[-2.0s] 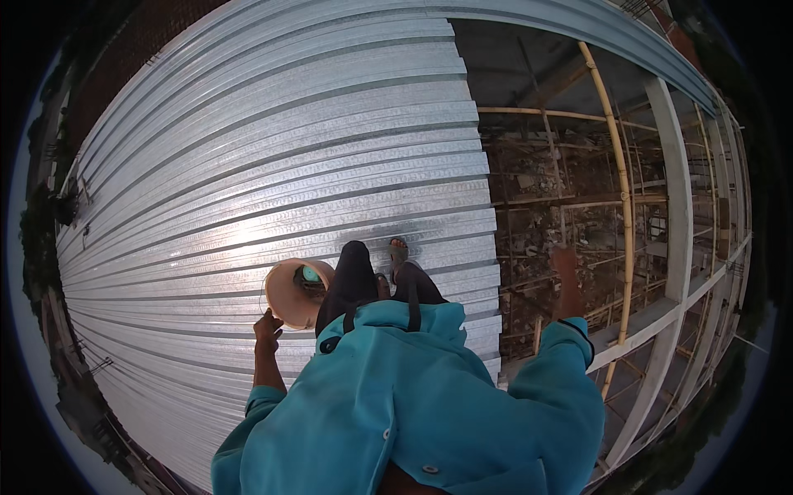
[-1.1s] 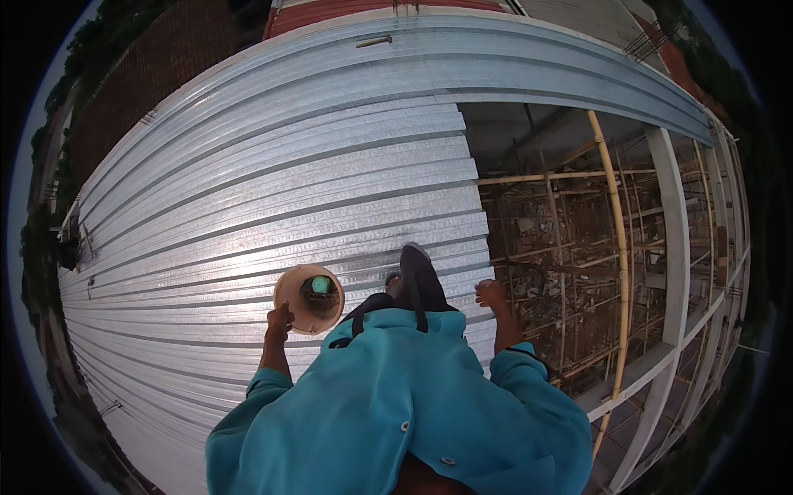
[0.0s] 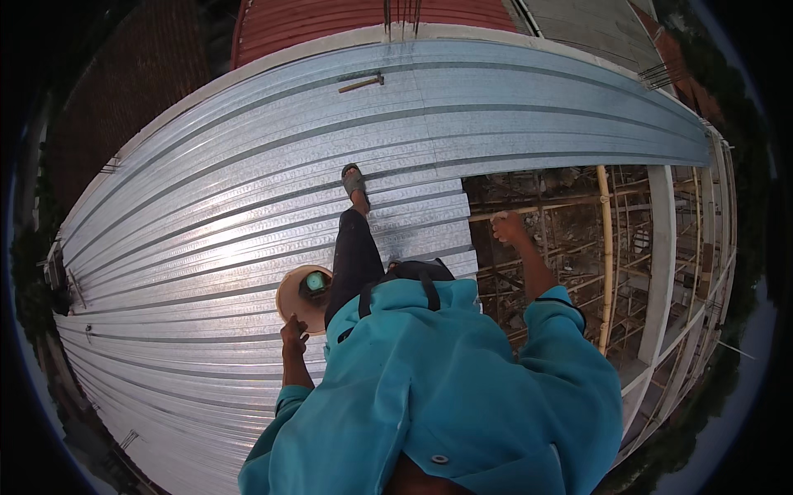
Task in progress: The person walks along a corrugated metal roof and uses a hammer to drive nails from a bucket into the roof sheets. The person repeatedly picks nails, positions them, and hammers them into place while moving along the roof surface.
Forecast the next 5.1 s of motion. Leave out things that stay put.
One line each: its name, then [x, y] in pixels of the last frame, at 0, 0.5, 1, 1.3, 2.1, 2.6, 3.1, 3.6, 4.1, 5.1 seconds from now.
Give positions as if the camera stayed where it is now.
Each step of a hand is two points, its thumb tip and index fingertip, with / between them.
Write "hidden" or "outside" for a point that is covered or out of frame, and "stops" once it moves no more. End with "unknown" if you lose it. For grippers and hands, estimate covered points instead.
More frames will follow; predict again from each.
orange plastic bucket: [305, 298] [303, 231] [293, 192] [294, 199] [294, 127] [337, 53] [445, 15] [488, 5] [464, 2] [546, 1]
wooden-handled hammer: [363, 84] [363, 84] [363, 84] [364, 90] [496, 114] [511, 124] [563, 175] [581, 145] [611, 105] [627, 108]
left hand: [293, 315]/[300, 320] [287, 254]/[290, 260] [272, 216]/[277, 223] [268, 217]/[272, 225] [276, 133]/[275, 139] [329, 50]/[325, 56] [429, 7]/[425, 8] outside outside outside
right hand: [492, 219]/[492, 221] [412, 128]/[416, 131] [355, 93]/[365, 91] [355, 94]/[361, 96] [484, 118]/[489, 124] [503, 129]/[503, 136] [546, 178]/[549, 183] [568, 149]/[569, 154] [604, 109]/[607, 118] [620, 111]/[620, 119]

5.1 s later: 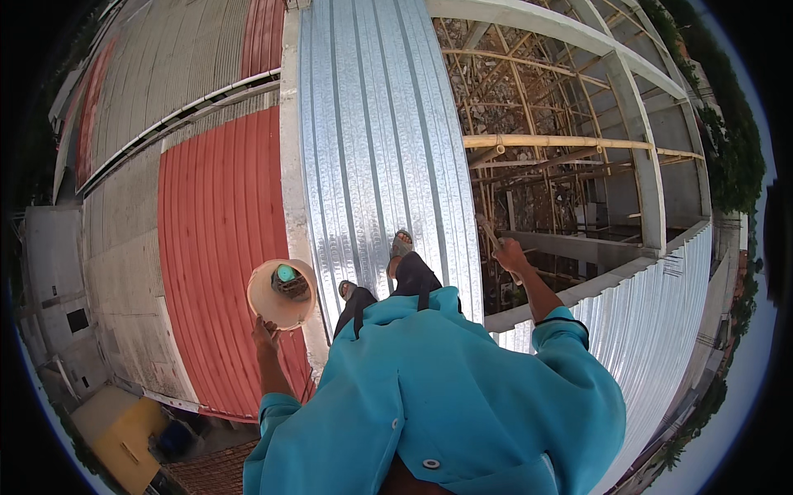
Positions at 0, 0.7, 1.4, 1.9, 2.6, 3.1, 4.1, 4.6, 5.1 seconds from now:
orange plastic bucket: [283, 293] [299, 266] [262, 167] [253, 114] [269, 97] [306, 53] [349, 61] stops
wooden-handled hammer: [498, 246] [530, 181] [465, 82] [464, 99] [391, 48] [354, 50] [381, 51] stops
left hand: [259, 314]/[267, 316] [276, 271]/[283, 278] [242, 190]/[248, 196] [234, 135]/[240, 141] [262, 107]/[269, 114] [306, 54]/[308, 58] [345, 64]/[342, 66] [344, 72]/[341, 73] [345, 73]/[343, 73]
right hand: [495, 254]/[501, 248] [527, 186]/[530, 186] [464, 87]/[468, 85] [461, 102]/[463, 100] [394, 56]/[398, 56] [351, 54]/[358, 58] [372, 55]/[377, 56] stops

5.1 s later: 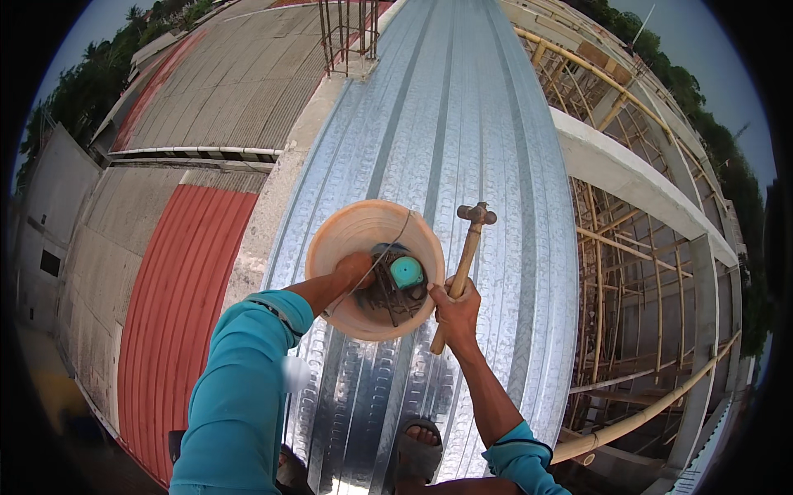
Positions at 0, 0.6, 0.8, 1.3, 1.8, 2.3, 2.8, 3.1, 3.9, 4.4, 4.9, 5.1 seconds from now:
wooden-handled hammer: [461, 275] [472, 270] [491, 286] [343, 361] [272, 370] [303, 369] [317, 318] [292, 300] [281, 305] [284, 298] [273, 287] [289, 303]
metal nail: hidden [270, 276] [188, 346] [246, 387] [246, 381] [252, 380] [261, 286] [264, 290] stops
left hand: [369, 274]/[365, 269] [278, 279]/[283, 277] [185, 343]/[191, 341] [248, 389]/[247, 385] [246, 382]/[245, 379] [254, 383]/[252, 379] [261, 291]/[260, 288] [264, 291]/[265, 287] stops
right hand: [431, 286]/[443, 288] [445, 276]/[457, 283] [473, 273]/[478, 289] [344, 389]/[363, 390] [291, 390]/[290, 371] [323, 391]/[320, 373] [335, 349]/[337, 325] [305, 332]/[310, 310] [304, 330]/[295, 306] [310, 329]/[299, 303] [298, 324]/[286, 298] [314, 331]/[304, 306]

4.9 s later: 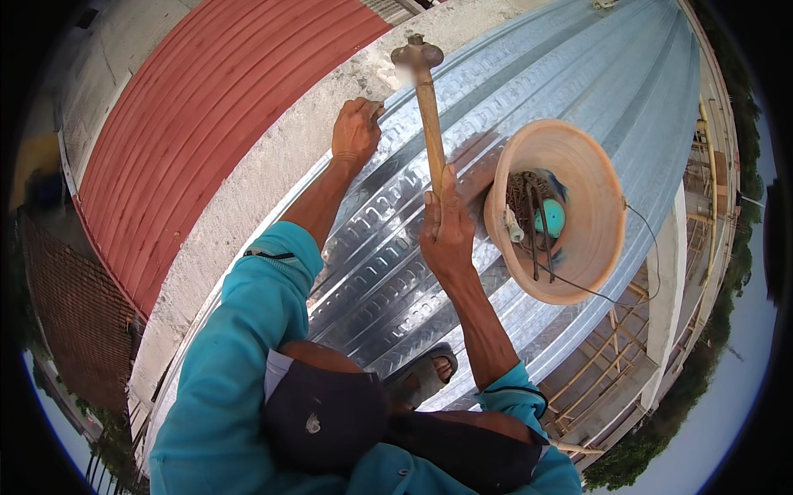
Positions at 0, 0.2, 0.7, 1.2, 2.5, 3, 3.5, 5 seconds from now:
wooden-handled hammer: [431, 134] [411, 153] [424, 140] [442, 152] [420, 119] [416, 123] [425, 143] [423, 229]
metal nail: [379, 108] [378, 112] [380, 110] [380, 108] [380, 127] [381, 129] hidden hidden
left hand: [374, 117]/[379, 109] [375, 118]/[382, 109] [376, 117]/[382, 108] [378, 111]/[383, 106] [381, 130]/[376, 130] [381, 132]/[375, 129] [375, 110]/[369, 107] [354, 121]/[347, 113]
right hand: [425, 198]/[449, 165] [419, 204]/[430, 171] [427, 197]/[444, 162] [440, 208]/[458, 176] [418, 177]/[427, 137] [412, 174]/[434, 140] [400, 180]/[416, 176] [420, 278]/[435, 272]

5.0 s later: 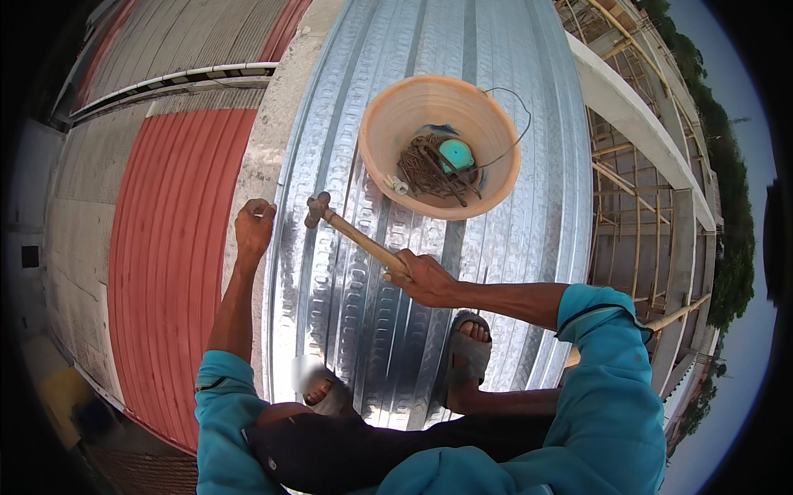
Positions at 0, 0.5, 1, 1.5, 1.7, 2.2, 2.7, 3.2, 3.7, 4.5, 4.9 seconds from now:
orange plastic bucket: [439, 147] [439, 147] [439, 147] [439, 147] [439, 147] [439, 147] [439, 147] [439, 147] [437, 148] [444, 129] [521, 37]
wooden-handled hammer: [363, 241] [511, 319] [509, 328] [507, 315] [504, 317] [508, 307] [505, 303] [514, 213] [504, 106] [515, 105] [604, 66]
small bunch of metal nails: hidden hidden hidden hidden hidden [429, 154] [424, 151] [395, 93] [363, 24] [257, 196] [209, 202]
left hand: [271, 207]/[265, 205] [408, 153]/[408, 151] [405, 177]/[413, 175] [403, 179]/[397, 178] [407, 182]/[403, 182] [430, 151]/[434, 160] [434, 148]/[429, 156] [410, 99]/[401, 104] [382, 31]/[371, 46] [260, 180]/[264, 186] [218, 182]/[224, 194]
right hand: [387, 276]/[399, 265] [532, 343]/[538, 332] [519, 354]/[525, 347] [517, 343]/[524, 337] [516, 345]/[522, 339] [515, 336]/[521, 331] [512, 334]/[517, 328] [507, 248]/[508, 253] [483, 145]/[498, 144] [495, 136]/[502, 132] [579, 80]/[584, 86]

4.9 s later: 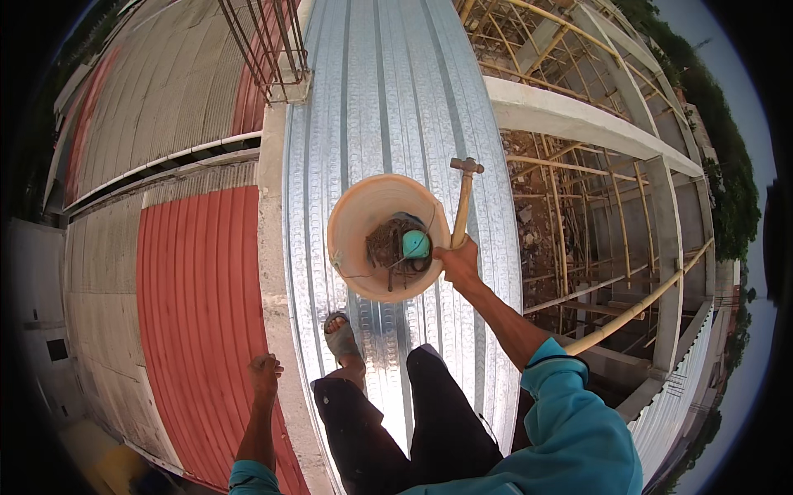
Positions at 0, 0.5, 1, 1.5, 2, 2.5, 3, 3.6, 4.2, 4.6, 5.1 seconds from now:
orange plastic bucket: [388, 238] [570, 186] [615, 175] [558, 64] [523, 14] outside [420, 28] [423, 39] [437, 51] [448, 61] [443, 65]
wooden-handled hammer: [461, 214] [667, 226] [684, 239] [627, 107] [592, 38] outside [465, 22] [465, 36] [473, 55] [478, 73] [490, 59]
small bunch of metal nails: [271, 365] [184, 455] [134, 212] outside [239, 112] outside [315, 82] [289, 66] hidden hidden hidden
left hand: [272, 357]/[275, 358] [184, 443]/[184, 455] [144, 206]/[134, 217] outside [249, 100]/[255, 108] outside [320, 78]/[323, 84] [281, 65]/[285, 67] [230, 22]/[225, 28] [237, 10]/[237, 7] [233, 17]/[237, 14]
right hand: [434, 250]/[444, 242] [628, 251]/[625, 250] [653, 234]/[653, 243] [599, 103]/[602, 112] [563, 39]/[567, 45] outside [450, 31]/[455, 34] [448, 43]/[453, 47] [454, 57]/[454, 62] [467, 82]/[468, 83] [484, 66]/[487, 71]

